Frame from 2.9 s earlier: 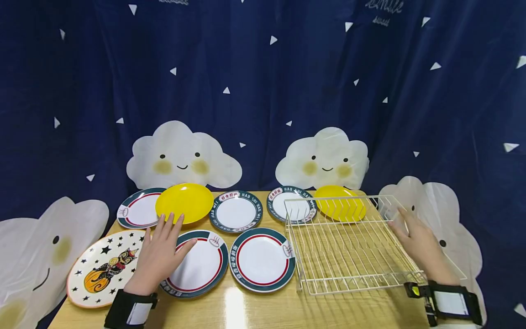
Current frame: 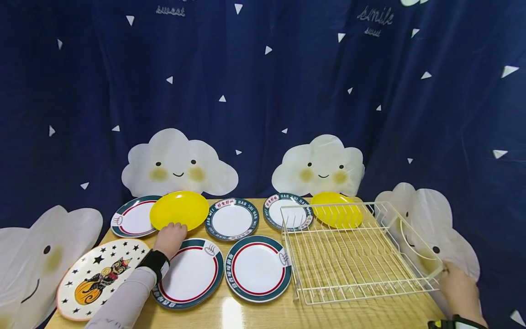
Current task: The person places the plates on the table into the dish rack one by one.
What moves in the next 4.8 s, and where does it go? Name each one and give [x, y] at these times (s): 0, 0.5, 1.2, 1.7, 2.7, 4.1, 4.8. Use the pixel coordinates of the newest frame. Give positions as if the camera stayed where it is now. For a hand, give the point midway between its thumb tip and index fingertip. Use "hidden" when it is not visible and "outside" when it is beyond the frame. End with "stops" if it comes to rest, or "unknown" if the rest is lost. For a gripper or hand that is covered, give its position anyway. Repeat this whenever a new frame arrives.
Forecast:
yellow plate: [179, 211] [178, 211] [194, 206] [222, 214] [281, 258] [305, 262] [353, 248]
left hand: [183, 234] [180, 231] [186, 227] [208, 233] [256, 274] [278, 280] [288, 276]
right hand: [447, 267] [448, 267] [448, 268] [446, 266] [413, 241] [345, 259] [392, 251]

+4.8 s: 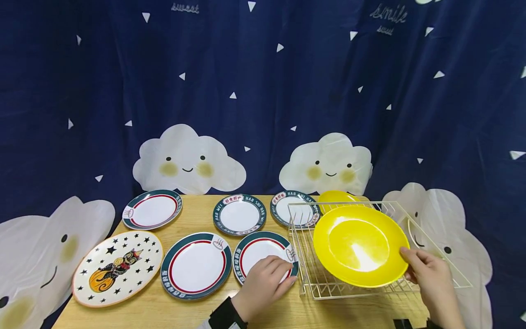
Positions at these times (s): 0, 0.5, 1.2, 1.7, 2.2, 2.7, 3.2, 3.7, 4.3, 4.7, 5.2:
yellow plate: [362, 246] [405, 242] [448, 231] [441, 235] [426, 239] [416, 242] [419, 242] stops
left hand: [296, 272] [305, 265] [310, 266] [309, 266] [309, 266] [309, 266] [310, 266] [309, 266] [309, 266] [309, 267] [264, 266]
right hand: [401, 250] [447, 255] [496, 246] [478, 242] [452, 239] [440, 240] [451, 246] [459, 253] [468, 275] stops

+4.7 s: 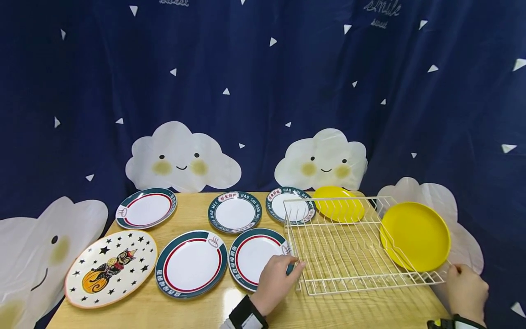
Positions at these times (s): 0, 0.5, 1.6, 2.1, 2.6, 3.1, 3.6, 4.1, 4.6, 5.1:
white plate with cat and stars: [111, 269] [111, 269] [111, 269] [111, 267] [110, 266] [104, 259] [103, 254] [137, 234] [187, 224] [246, 235]
left hand: [304, 263] [260, 263] unknown
right hand: [458, 267] [460, 267] [460, 268] [460, 268] [460, 267] [460, 268] [460, 268] [463, 267] [478, 257] [433, 230]

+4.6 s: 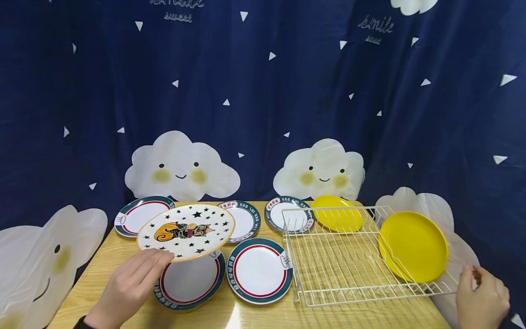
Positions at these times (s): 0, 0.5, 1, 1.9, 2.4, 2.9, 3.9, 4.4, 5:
white plate with cat and stars: [187, 232] [245, 243] [294, 274] [303, 273] [322, 251] [370, 235] [413, 231] [407, 232] [403, 239]
left hand: [167, 259] [223, 265] [265, 290] [272, 290] [272, 266] [279, 266] [300, 252] stops
right hand: [476, 266] [430, 239] [348, 257] [337, 266] [357, 255] [405, 250] [451, 254] [440, 246] [433, 248]

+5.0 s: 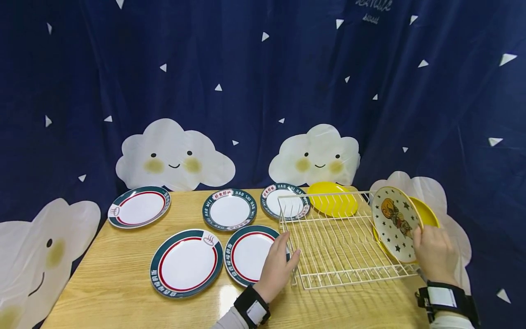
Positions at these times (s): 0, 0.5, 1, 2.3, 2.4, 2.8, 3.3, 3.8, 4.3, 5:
left hand: [296, 240] [295, 240] [295, 240] [294, 239] [295, 240] [294, 243] [239, 240] [186, 245] [153, 260] [155, 270]
right hand: [425, 232] [428, 232] [429, 236] [451, 271] [453, 273] [452, 276] [448, 280] stops

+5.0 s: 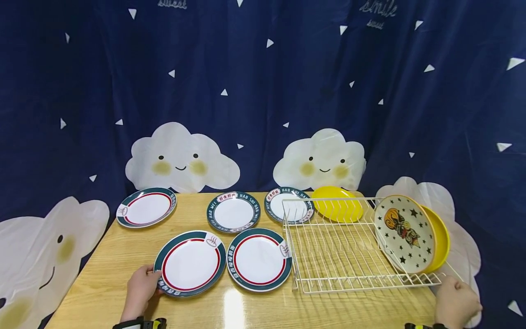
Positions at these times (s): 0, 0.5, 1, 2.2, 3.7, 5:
teal-rimmed plate with red ring: [190, 263] [189, 259] [187, 249] [258, 239] [314, 253] [393, 235]
left hand: [159, 269] [158, 262] [156, 251] [227, 233] [277, 255] [300, 257]
right hand: [456, 289] [456, 288] [458, 289] [383, 251] [351, 253] [429, 249]

